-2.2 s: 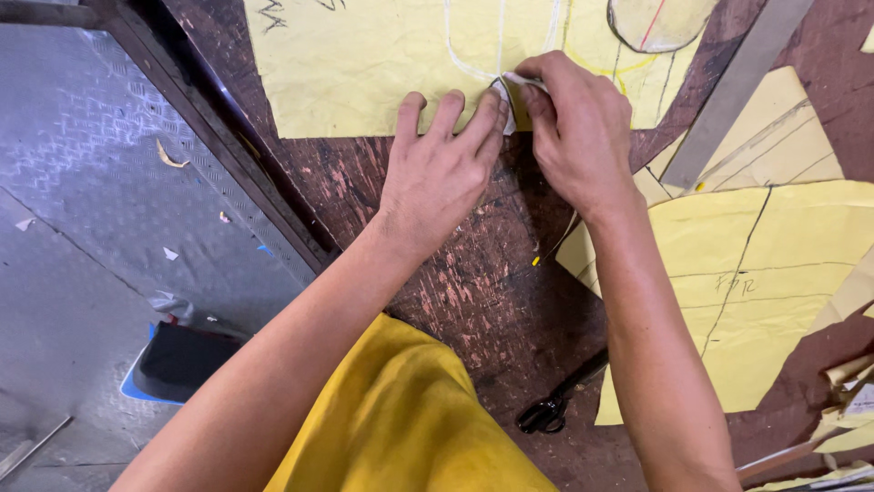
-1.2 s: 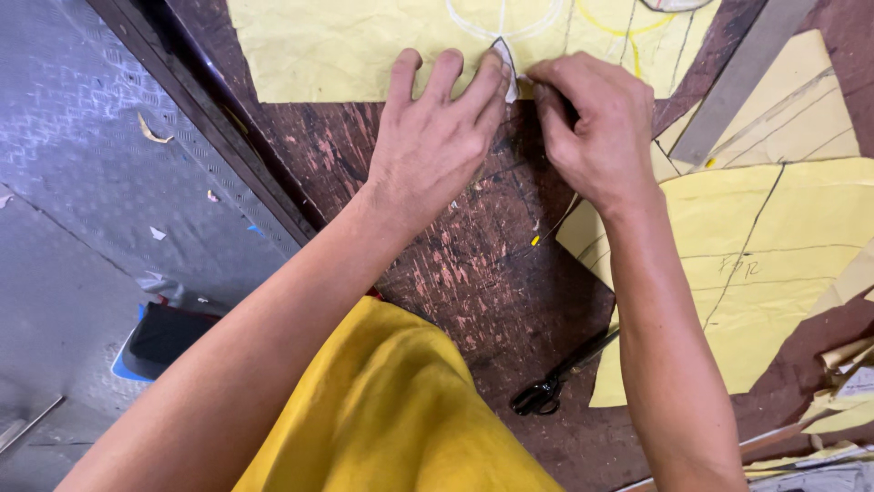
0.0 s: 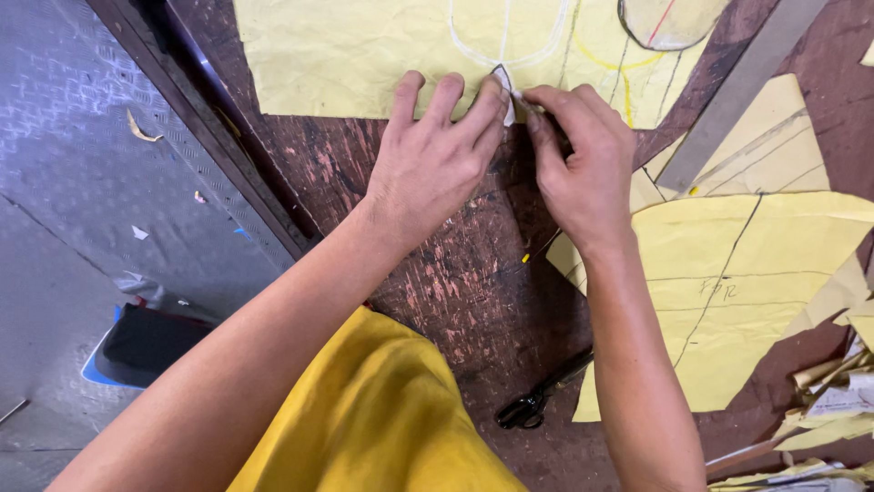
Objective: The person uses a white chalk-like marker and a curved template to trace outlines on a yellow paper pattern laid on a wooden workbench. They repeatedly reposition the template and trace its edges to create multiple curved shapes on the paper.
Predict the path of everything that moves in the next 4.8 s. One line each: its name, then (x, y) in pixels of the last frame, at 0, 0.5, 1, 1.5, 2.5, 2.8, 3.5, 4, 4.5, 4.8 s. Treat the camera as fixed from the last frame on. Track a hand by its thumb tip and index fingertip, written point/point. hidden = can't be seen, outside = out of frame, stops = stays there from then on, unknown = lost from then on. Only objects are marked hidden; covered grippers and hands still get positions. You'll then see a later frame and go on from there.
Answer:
white chalk marker: (523, 100) (519, 89) (522, 89) (542, 130) (492, 131) (490, 140) (434, 135) (440, 135) (446, 136) (447, 150)
small curved triangular template: (503, 93) (502, 94) (503, 92) (495, 99) (454, 119) (451, 128) (449, 140) (465, 138) (463, 131) (461, 127)
yellow paper pattern with white oval outline: (464, 34) (464, 34) (464, 34) (464, 34) outside outside outside (370, 113) stops
oval metal weight with red cross lines: (672, 11) (672, 11) (672, 11) (672, 11) outside (637, 28) hidden hidden hidden hidden
left hand: (475, 146)/(489, 104) (478, 147)/(491, 102) (481, 144)/(492, 105) (474, 141)/(486, 100) (444, 106)/(571, 91) (447, 109)/(569, 131) (477, 91)/(582, 116) (457, 96)/(582, 117) unknown
right hand: (534, 120)/(533, 91) (532, 104)/(529, 82) (538, 101)/(530, 83) (554, 133)/(551, 110) (469, 153)/(479, 124) (467, 155)/(478, 134) (430, 148)/(444, 133) (444, 131)/(455, 121) (437, 155)/(449, 141) (440, 166)/(450, 154)

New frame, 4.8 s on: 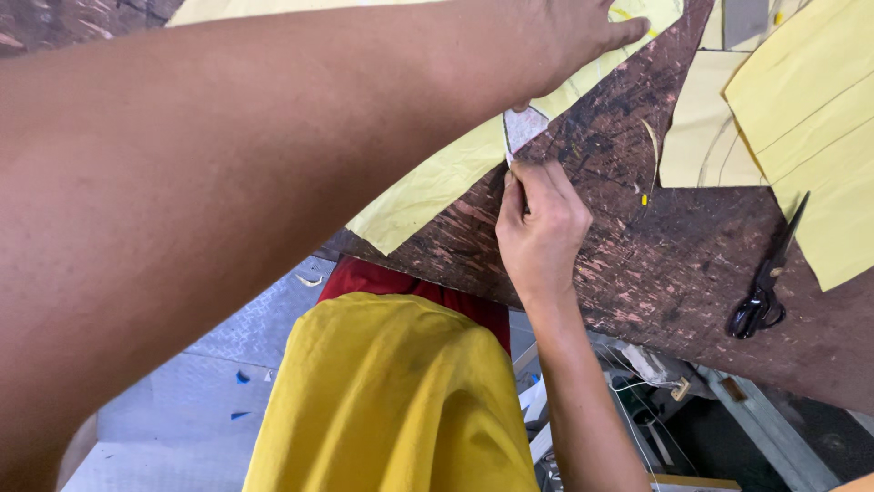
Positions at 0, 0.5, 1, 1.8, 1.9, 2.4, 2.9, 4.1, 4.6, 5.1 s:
white chalk marker: (511, 160) (575, 120) (650, 201) (812, 133) (835, 112) (634, 191) (674, 206) (468, 195) (428, 206) (461, 202)
small curved triangular template: (523, 127) (515, 133) (619, 169) (778, 104) (796, 82) (600, 169) (647, 169) (421, 167) (408, 177) (412, 181)
yellow paper pattern with white oval outline: (440, 174) (396, 32) (441, 52) (479, 60) (473, 69) (457, 102) (441, 82) outside (443, 49) (443, 49)
oval metal weight with red cross lines: hidden hidden outside outside outside outside outside outside (254, 7) (254, 7)
left hand: (508, 77)/(632, 10) (496, 111)/(647, 24) (426, 189)/(432, 92) (509, 204)/(487, 145) (480, 218)/(467, 172) (406, 33)/outside outside (294, 178)/(287, 131) (389, 193)/(413, 164) (395, 191)/(416, 162)
right hand: (514, 175)/(514, 162) (526, 142)/(551, 112) (638, 176)/(639, 173) (798, 116)/(815, 100) (812, 95)/(827, 79) (621, 172)/(629, 158) (660, 178)/(674, 165) (449, 186)/(455, 170) (425, 189)/(437, 178) (458, 182)/(466, 168)

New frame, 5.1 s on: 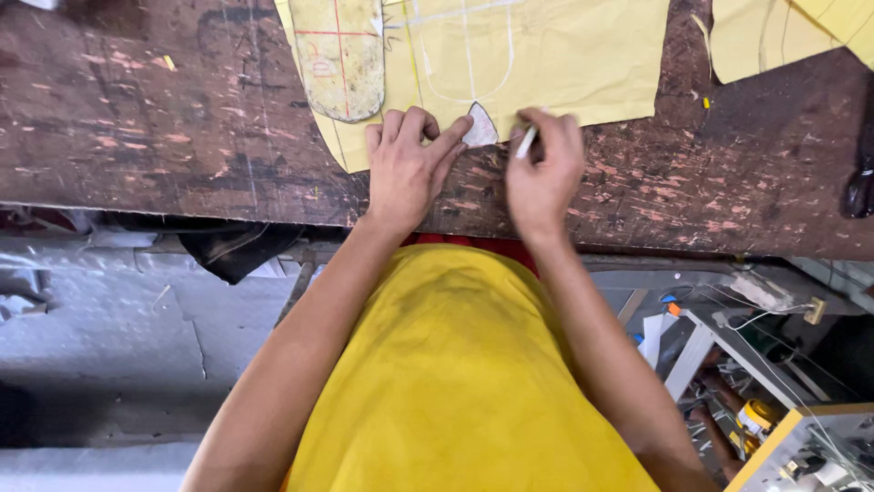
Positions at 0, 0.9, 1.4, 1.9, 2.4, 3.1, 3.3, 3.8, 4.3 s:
white chalk marker: (526, 142) (500, 122) (500, 119) (491, 83) (462, 98) (477, 104) (484, 112) (490, 135) hidden
left hand: (466, 142)/(477, 107) (466, 137)/(472, 104) (456, 136)/(472, 99) (428, 142)/(460, 103) (433, 140)/(463, 98) (432, 143)/(460, 102) (433, 144)/(461, 103) (433, 144)/(460, 105) (433, 149)/(460, 111)
right hand: (518, 125)/(521, 110) (484, 128)/(479, 106) (481, 129)/(476, 102) (496, 97)/(487, 71) (475, 97)/(467, 89) (492, 110)/(484, 101) (497, 116)/(491, 108) (504, 137)/(497, 130) (543, 158)/(529, 140)

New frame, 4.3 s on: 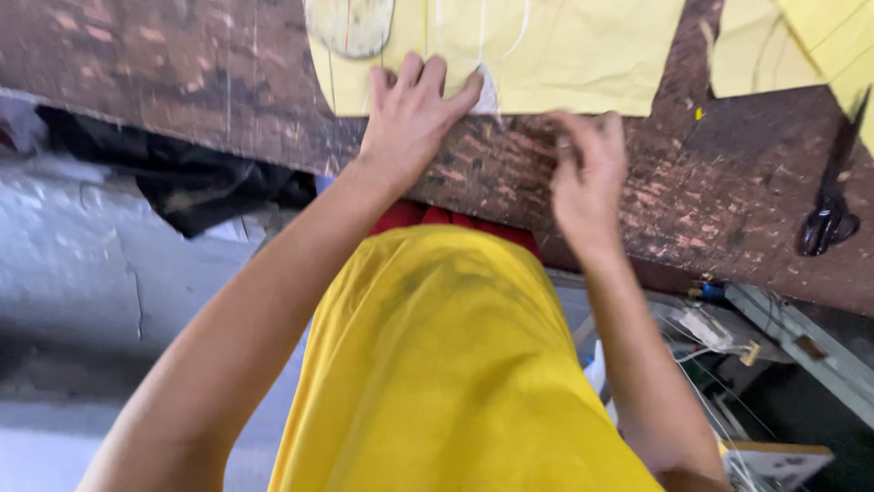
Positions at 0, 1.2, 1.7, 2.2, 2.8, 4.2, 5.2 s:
white chalk marker: hidden (503, 100) (502, 99) (503, 100) (512, 81) (511, 90) (490, 103)
small curved triangular template: (483, 92) (465, 89) (463, 75) (464, 77) (458, 73) (467, 81) (462, 84)
left hand: (442, 116)/(477, 80) (454, 118)/(472, 64) (472, 123)/(468, 74) (474, 129)/(469, 76) (470, 131)/(462, 82) (466, 108)/(467, 69) (466, 112)/(464, 70)
right hand: (554, 142)/(544, 120) (487, 106)/(481, 84) (488, 99)/(481, 76) (487, 100)/(481, 78) (491, 86)/(487, 63) (488, 94)/(490, 71) (497, 107)/(500, 99)

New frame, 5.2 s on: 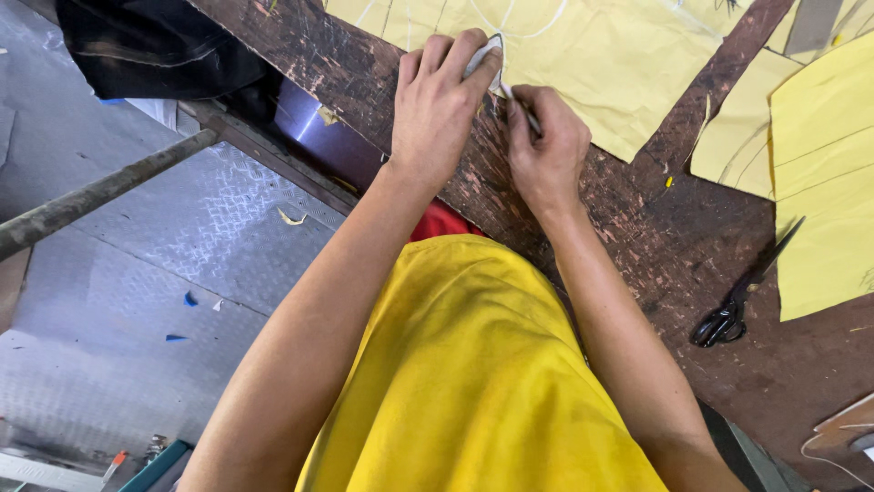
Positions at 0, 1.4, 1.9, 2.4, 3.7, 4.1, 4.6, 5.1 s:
white chalk marker: (508, 93) (499, 103) (520, 39) (524, 41) outside outside outside outside
small curved triangular template: (489, 60) (490, 60) (486, 46) (486, 40) (476, 28) (479, 27) (480, 22) (475, 20)
left hand: (481, 91)/(497, 47) (478, 95)/(494, 49) (481, 88)/(495, 54) (485, 97)/(491, 41) (497, 105)/(478, 36) (491, 99)/(478, 35) (489, 98)/(478, 34) (488, 92)/(476, 34)
right hand: (513, 101)/(518, 94) (509, 115)/(511, 109) (518, 83)/(506, 43) (501, 73)/(508, 37) outside outside outside outside

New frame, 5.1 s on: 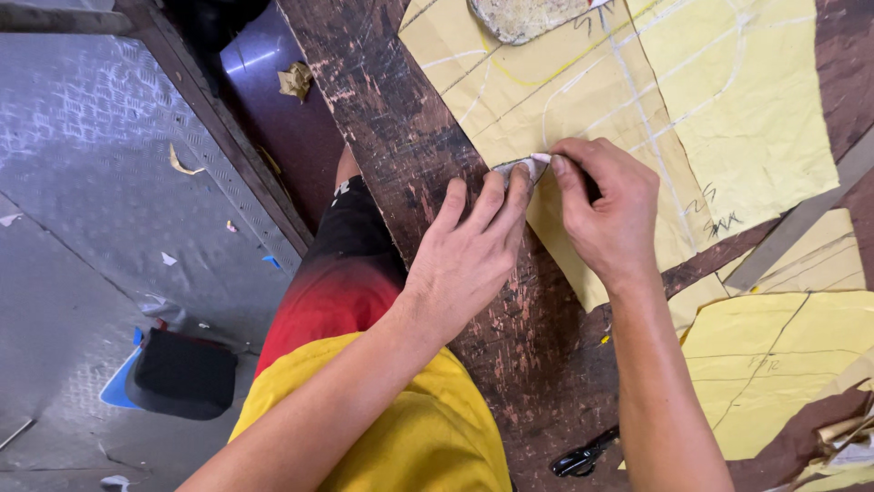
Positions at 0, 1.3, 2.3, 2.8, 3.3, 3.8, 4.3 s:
white chalk marker: (542, 157) (540, 143) (510, 161) (525, 160) (552, 152) (654, 150) (611, 220)
yellow paper pattern with white oval outline: (635, 98) (635, 98) (635, 98) (635, 98) (635, 98) (635, 98) (611, 89)
oval metal weight with red cross lines: (535, 10) (535, 10) (535, 10) (535, 10) (535, 10) (535, 10) outside
left hand: (502, 244)/(516, 185) (502, 240)/(519, 186) (501, 243)/(512, 205) (501, 240)/(515, 193) (495, 238)/(521, 185) (492, 246)/(521, 187) (498, 217)/(509, 161)
right hand: (557, 162)/(559, 151) (554, 144)/(550, 132) (528, 158)/(527, 148) (537, 154)/(536, 144) (569, 149)/(569, 141) (664, 170)/(658, 145) (571, 237)/(596, 211)

